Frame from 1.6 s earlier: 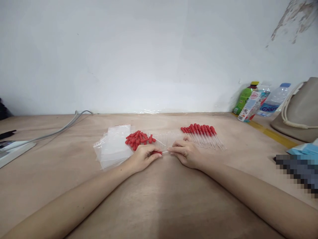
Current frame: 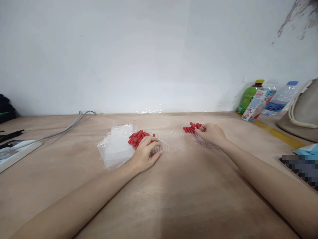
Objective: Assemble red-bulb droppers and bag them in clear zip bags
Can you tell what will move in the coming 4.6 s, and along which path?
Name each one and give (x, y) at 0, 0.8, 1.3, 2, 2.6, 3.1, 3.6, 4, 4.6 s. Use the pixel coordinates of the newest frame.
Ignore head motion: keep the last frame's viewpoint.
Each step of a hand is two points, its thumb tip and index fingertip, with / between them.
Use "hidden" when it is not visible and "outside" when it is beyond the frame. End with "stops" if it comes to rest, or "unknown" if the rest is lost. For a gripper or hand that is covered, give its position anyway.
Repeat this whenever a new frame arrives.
red rubber bulb: (154, 135) (154, 135) (154, 135) (151, 133) (162, 145) (162, 148) (163, 153) stops
clear dropper tube: (162, 141) (162, 141) (162, 141) (179, 136) (176, 144) (175, 149) (175, 151) stops
left hand: (160, 151)/(162, 146) (153, 140)/(153, 139) (158, 141)/(152, 141) (153, 134)/(152, 137) (163, 147)/(167, 146) (164, 149)/(166, 149) (165, 154)/(168, 154) (167, 157)/(168, 155) (164, 154)/(167, 152)
right hand: (198, 130)/(201, 135) (184, 134)/(186, 138) (161, 141)/(164, 143) (185, 140)/(181, 137) (182, 147)/(176, 145) (179, 151)/(175, 149) (179, 152)/(175, 153) (177, 154)/(175, 158) (174, 154)/(176, 160)

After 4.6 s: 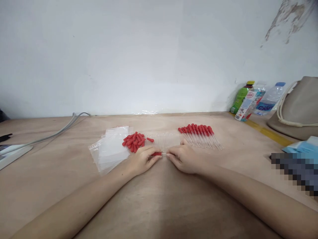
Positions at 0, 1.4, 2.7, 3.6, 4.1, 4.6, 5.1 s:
red rubber bulb: (150, 140) (152, 140) (156, 148) (156, 155) (156, 158) (156, 158) (182, 125)
clear dropper tube: hidden (178, 142) (168, 151) (168, 154) (167, 157) (167, 157) (189, 133)
left hand: (159, 155)/(162, 153) (151, 139)/(156, 139) (157, 150)/(159, 146) (159, 157)/(162, 156) (160, 160)/(162, 158) (161, 160)/(163, 158) (156, 155)/(159, 150)
right hand: (169, 155)/(172, 161) (181, 139)/(183, 143) (171, 154)/(168, 152) (170, 154)/(167, 157) (169, 156)/(171, 162) (167, 157)/(167, 164) (186, 131)/(190, 137)

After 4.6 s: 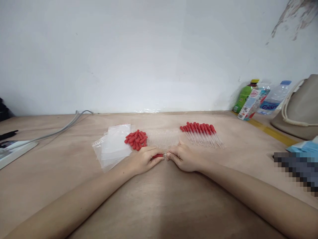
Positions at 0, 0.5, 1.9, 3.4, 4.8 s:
red rubber bulb: (158, 155) (184, 123) hidden hidden hidden
clear dropper tube: (169, 155) (191, 131) hidden hidden hidden
red rubber bulb: hidden hidden (140, 137) (157, 149) (157, 156)
clear dropper tube: hidden hidden (182, 136) (169, 150) (168, 155)
left hand: (162, 158)/(165, 156) (158, 152)/(161, 148) (146, 136)/(146, 134) (160, 151)/(161, 151) (162, 158)/(163, 156)
right hand: (168, 155)/(169, 162) (188, 129)/(191, 136) (183, 137)/(186, 139) (173, 153)/(172, 154) (169, 154)/(170, 160)

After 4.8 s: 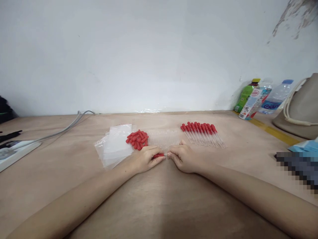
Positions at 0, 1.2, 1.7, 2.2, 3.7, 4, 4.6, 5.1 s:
red rubber bulb: (158, 155) (189, 125) hidden hidden hidden hidden hidden hidden
red rubber bulb: hidden hidden hidden (142, 137) (159, 148) (161, 152) stops
clear dropper tube: hidden hidden (176, 140) (178, 133) (172, 150) stops
left hand: (163, 157)/(164, 156) (161, 155)/(163, 152) (162, 154)/(164, 155) (147, 138)/(145, 136) (162, 150)/(164, 149) (161, 153)/(165, 153) (162, 155)/(165, 152) (163, 155)/(165, 154)
right hand: (170, 154)/(171, 160) (188, 130)/(192, 136) (178, 135)/(181, 138) (179, 134)/(181, 136) (175, 152)/(172, 152) (174, 154)/(171, 155) (177, 154)/(172, 151) (176, 153)/(173, 155)

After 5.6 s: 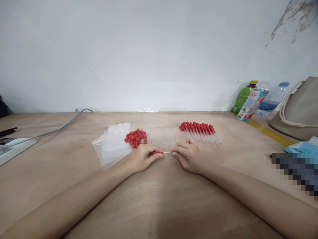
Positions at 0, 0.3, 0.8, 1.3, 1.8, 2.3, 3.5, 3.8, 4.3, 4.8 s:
red rubber bulb: (158, 153) (157, 155) (157, 156) (161, 153) (194, 122) (193, 122) hidden hidden hidden hidden
clear dropper tube: (171, 153) (170, 154) (169, 155) (173, 156) (202, 128) hidden hidden hidden hidden hidden
red rubber bulb: hidden hidden hidden hidden hidden hidden (139, 134) (152, 141) (156, 152) (157, 148)
clear dropper tube: hidden hidden hidden hidden hidden hidden (183, 144) (183, 142) (175, 147) (170, 150)
left hand: (162, 155)/(164, 154) (162, 157)/(162, 157) (162, 158)/(164, 156) (161, 157)/(163, 147) (159, 154)/(161, 145) (159, 154)/(161, 151) (139, 137)/(140, 137) (151, 145)/(154, 142) (159, 153)/(160, 152) (159, 149)/(159, 149)
right hand: (175, 152)/(172, 154) (173, 154)/(172, 157) (169, 154)/(170, 161) (174, 155)/(173, 160) (198, 126)/(199, 131) (183, 131)/(187, 138) (182, 145)/(183, 146) (183, 144)/(180, 141) (179, 148)/(177, 149) (175, 153)/(172, 153)

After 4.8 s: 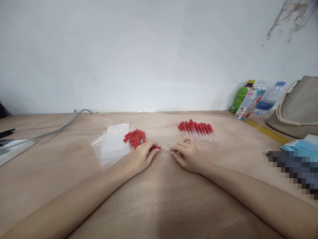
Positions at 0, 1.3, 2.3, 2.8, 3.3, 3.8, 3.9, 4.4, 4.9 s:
red rubber bulb: (156, 148) (157, 153) (193, 123) hidden hidden hidden hidden hidden hidden
clear dropper tube: (168, 149) (168, 153) (200, 130) hidden hidden hidden hidden hidden hidden
red rubber bulb: hidden hidden hidden hidden hidden (141, 134) (143, 137) (155, 142) (158, 144)
clear dropper tube: hidden hidden hidden hidden (171, 140) (175, 131) (178, 133) (176, 147) (172, 146)
left hand: (158, 149)/(158, 149) (162, 156)/(162, 154) (156, 151)/(157, 147) (156, 150)/(156, 148) (147, 148)/(144, 145) (144, 139)/(143, 143) (144, 138)/(145, 140) (154, 146)/(158, 139) (155, 147)/(160, 144)
right hand: (173, 152)/(171, 152) (168, 153)/(169, 158) (194, 126)/(198, 133) (187, 127)/(191, 133) (173, 135)/(176, 139) (175, 131)/(177, 133) (177, 133)/(179, 135) (179, 149)/(177, 148) (175, 148)/(173, 148)

